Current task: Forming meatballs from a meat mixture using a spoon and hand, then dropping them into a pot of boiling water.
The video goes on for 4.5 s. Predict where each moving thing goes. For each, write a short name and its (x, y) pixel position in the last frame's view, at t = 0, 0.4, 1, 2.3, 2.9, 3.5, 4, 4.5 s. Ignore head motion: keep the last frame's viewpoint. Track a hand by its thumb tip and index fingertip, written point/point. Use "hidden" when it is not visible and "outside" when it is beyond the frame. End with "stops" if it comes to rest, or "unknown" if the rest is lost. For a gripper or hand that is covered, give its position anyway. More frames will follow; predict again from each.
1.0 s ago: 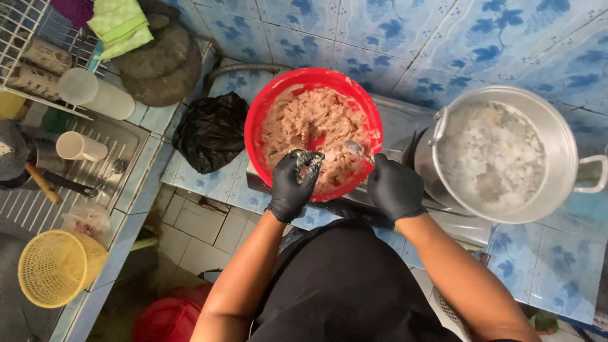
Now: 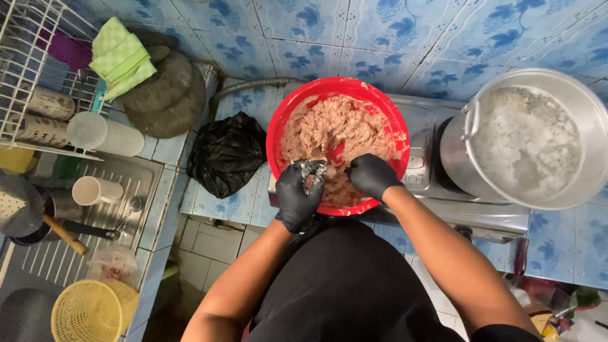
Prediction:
metal spoon: (343, 167) (349, 171) (371, 167) (386, 168) (385, 176) (373, 181) (374, 144) (360, 151)
lump of pink meat mixture: hidden (329, 170) (344, 149) (339, 156) (343, 159) (343, 169) (313, 163) (312, 155)
left hand: (322, 168)/(320, 162) (304, 149)/(300, 137) (351, 159)/(341, 125) (341, 151)/(342, 127) (345, 165)/(342, 145) (345, 170)/(347, 144) (311, 159)/(322, 148) (301, 148)/(309, 140)
right hand: (353, 173)/(356, 183) (365, 175)/(360, 173) (371, 172)/(369, 174) (408, 189)/(406, 177) (404, 197)/(401, 185) (397, 200)/(391, 188) (387, 163)/(388, 167) (366, 166)/(368, 164)

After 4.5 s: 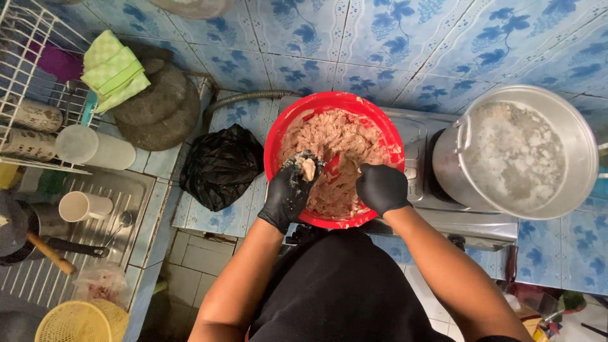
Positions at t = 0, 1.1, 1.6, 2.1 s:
metal spoon: (355, 164) (341, 185) (333, 191) (321, 192)
lump of pink meat mixture: (308, 168) (271, 159) stops
left hand: (297, 162)/(304, 154) (270, 156)/(279, 140) (270, 158)/(278, 140) (265, 152)/(280, 138)
right hand: (361, 179)/(363, 177) (350, 189)/(355, 193) (341, 195)/(345, 199) (338, 196)/(338, 197)

